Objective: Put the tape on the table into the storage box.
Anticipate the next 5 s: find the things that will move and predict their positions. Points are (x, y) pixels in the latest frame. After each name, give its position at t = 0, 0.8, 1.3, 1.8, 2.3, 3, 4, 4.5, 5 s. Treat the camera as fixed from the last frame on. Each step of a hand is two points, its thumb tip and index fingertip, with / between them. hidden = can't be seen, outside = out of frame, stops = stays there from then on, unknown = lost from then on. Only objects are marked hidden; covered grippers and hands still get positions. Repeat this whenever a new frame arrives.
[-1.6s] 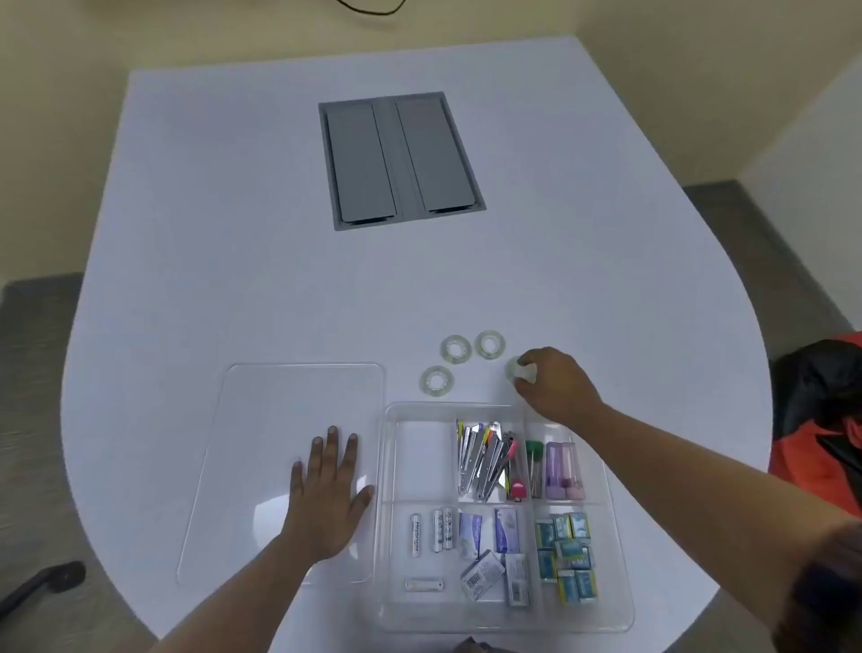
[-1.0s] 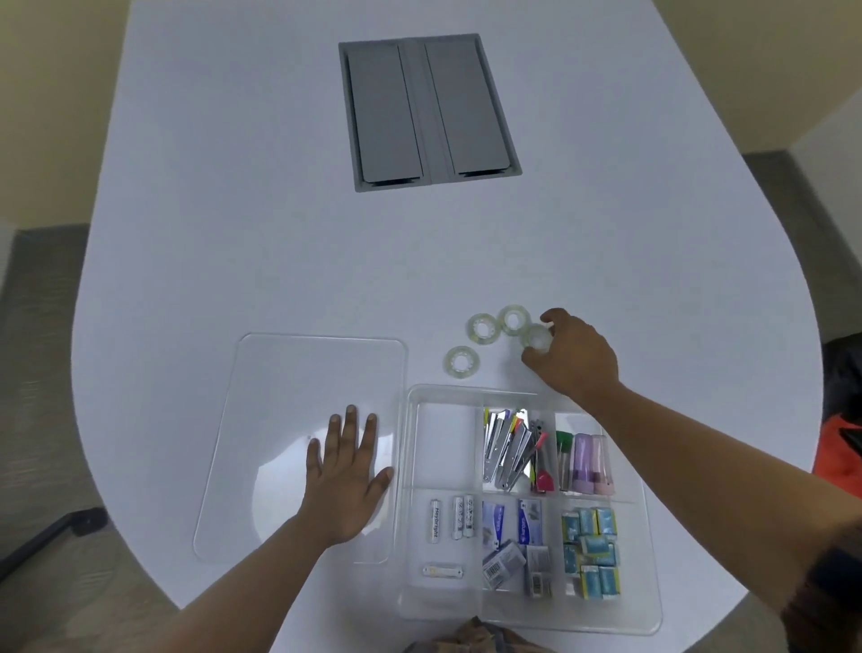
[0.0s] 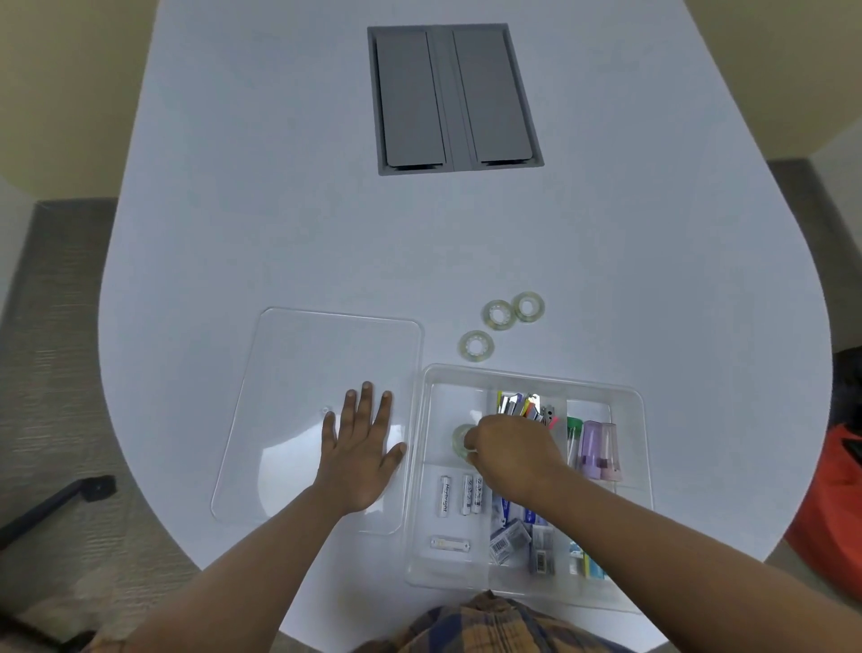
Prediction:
clear tape roll: (475, 346) (475, 346) (475, 346) (475, 347) (443, 342) (461, 349) (458, 421) (457, 412) (456, 410)
left hand: (400, 441)/(380, 391) (397, 420)/(384, 392) (465, 336)/(453, 316) (464, 343)/(455, 344) (447, 328)/(440, 318) (479, 363)/(439, 329) (449, 439)/(441, 424) (474, 420)/(461, 407) (409, 396)/(387, 363)
right hand: (485, 451)/(480, 455) (507, 437)/(520, 387) (510, 436)/(526, 381) (512, 435)/(522, 383) (518, 439)/(520, 386) (519, 439)/(521, 388) (520, 440)/(519, 390) (519, 439)/(519, 391) (520, 348)/(522, 330)

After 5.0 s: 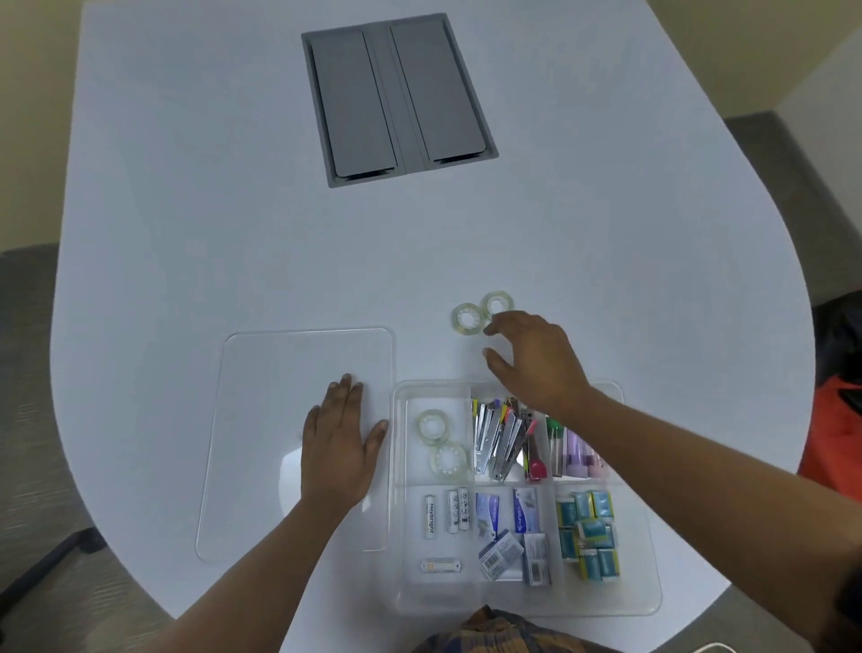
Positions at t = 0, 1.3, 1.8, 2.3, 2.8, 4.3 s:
clear tape roll: (467, 319) (467, 319) (460, 319) (463, 325) (450, 326) (416, 460)
clear tape roll: (498, 306) (448, 450) stops
left hand: (379, 417)/(356, 384) (387, 429)/(356, 384) (387, 434)/(354, 385) (387, 435)/(354, 384) (388, 435)/(356, 384) (373, 426)/(354, 387)
right hand: (489, 353)/(490, 333) (446, 471)/(435, 420) (456, 347)/(460, 319) (463, 345)/(468, 314) (452, 348)/(453, 312) (482, 493)/(485, 435)

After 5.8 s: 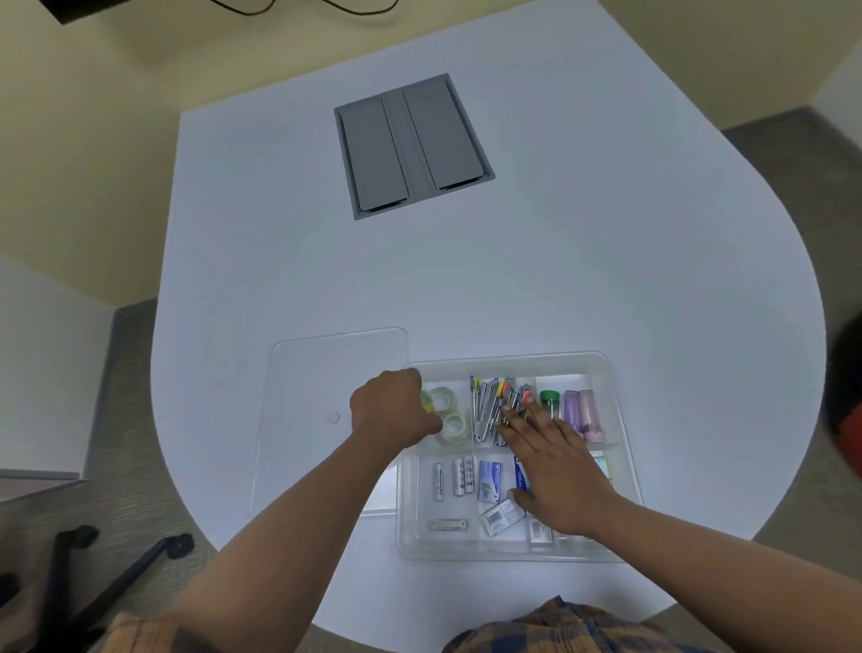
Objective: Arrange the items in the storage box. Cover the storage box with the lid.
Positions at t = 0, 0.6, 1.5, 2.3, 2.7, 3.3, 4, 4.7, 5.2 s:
left hand: (431, 421)/(417, 398) (423, 405)/(440, 383) (420, 406)/(436, 383) (420, 408)/(435, 389) (434, 419)/(432, 422) (439, 427)/(434, 420) (417, 405)/(402, 397) (306, 496)/(250, 503) (283, 492)/(255, 496)

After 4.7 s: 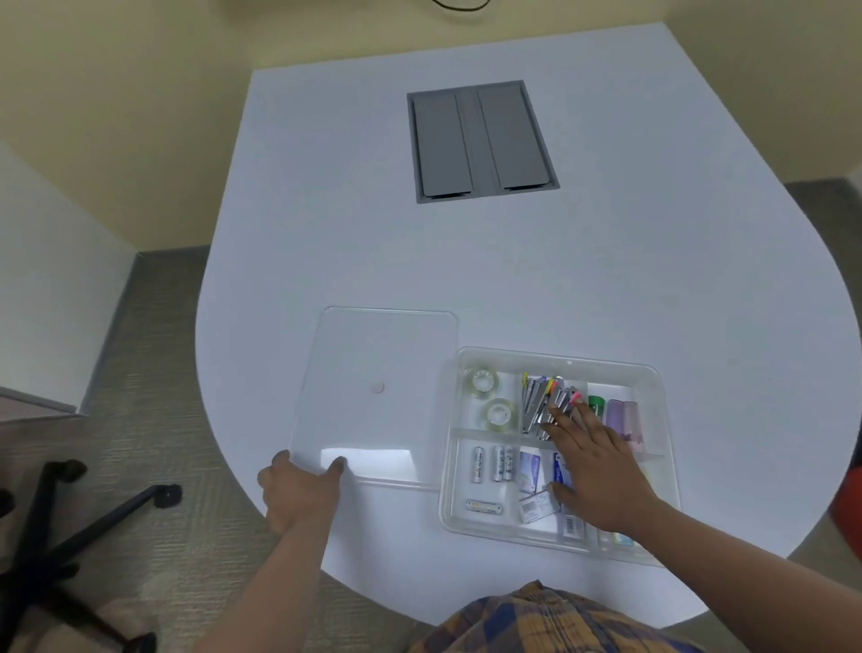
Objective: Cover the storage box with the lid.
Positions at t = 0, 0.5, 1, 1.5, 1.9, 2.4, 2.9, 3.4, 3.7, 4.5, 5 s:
clear plastic lid: (379, 392) (370, 390) (347, 344) (522, 307) (605, 397) (588, 444) (558, 448) (556, 449) stops
left hand: (346, 458)/(288, 456) (328, 449)/(296, 449) (292, 387)/(292, 369) (388, 407)/(413, 378) (475, 442)/(514, 428) (465, 430)/(455, 406) (447, 436)/(441, 414) (450, 440)/(444, 421) (448, 442)/(450, 447) (453, 359)/(453, 381) (455, 355)/(449, 375)
right hand: (551, 483)/(545, 419) (540, 488)/(538, 418) (500, 437)/(511, 406) (682, 339)/(624, 357) (742, 423)/(724, 402) (730, 474)/(732, 439) (678, 478)/(683, 446) (676, 475)/(675, 450) (676, 478)/(658, 477) (658, 382)/(653, 396) (652, 375)/(648, 397)

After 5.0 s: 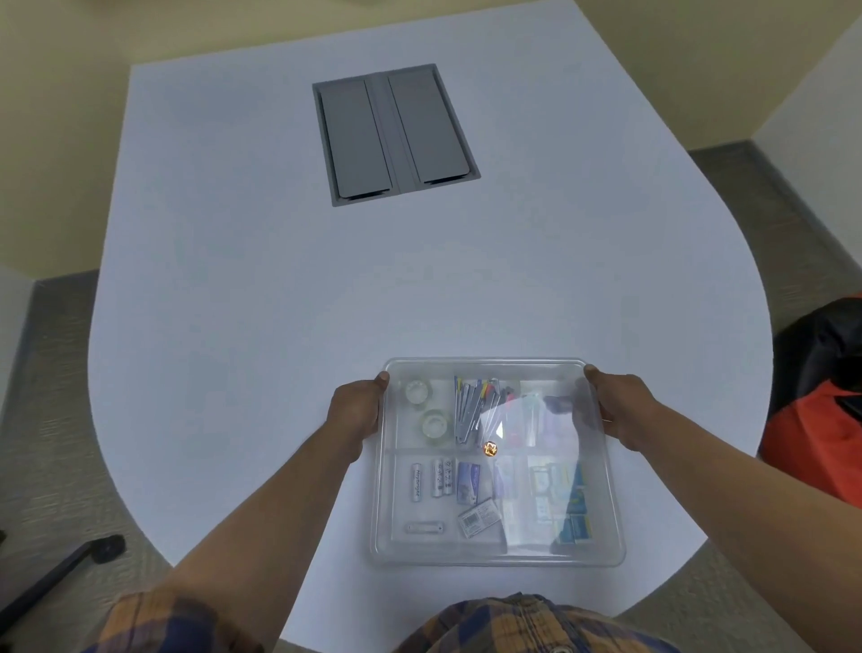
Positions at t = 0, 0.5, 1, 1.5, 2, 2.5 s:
clear plastic lid: (493, 456) (481, 435) stops
clear compartment storage box: (493, 462) (481, 441) stops
left hand: (384, 372)/(380, 395) (370, 382)/(372, 415) (390, 535)/(388, 494) (396, 537)/(367, 451) (397, 471)/(380, 352) (398, 472)/(383, 353)
right hand: (582, 367)/(581, 389) (563, 383)/(555, 385) (589, 516)/(579, 495) (575, 513)/(586, 449) (545, 470)/(563, 356) (545, 470)/(560, 357)

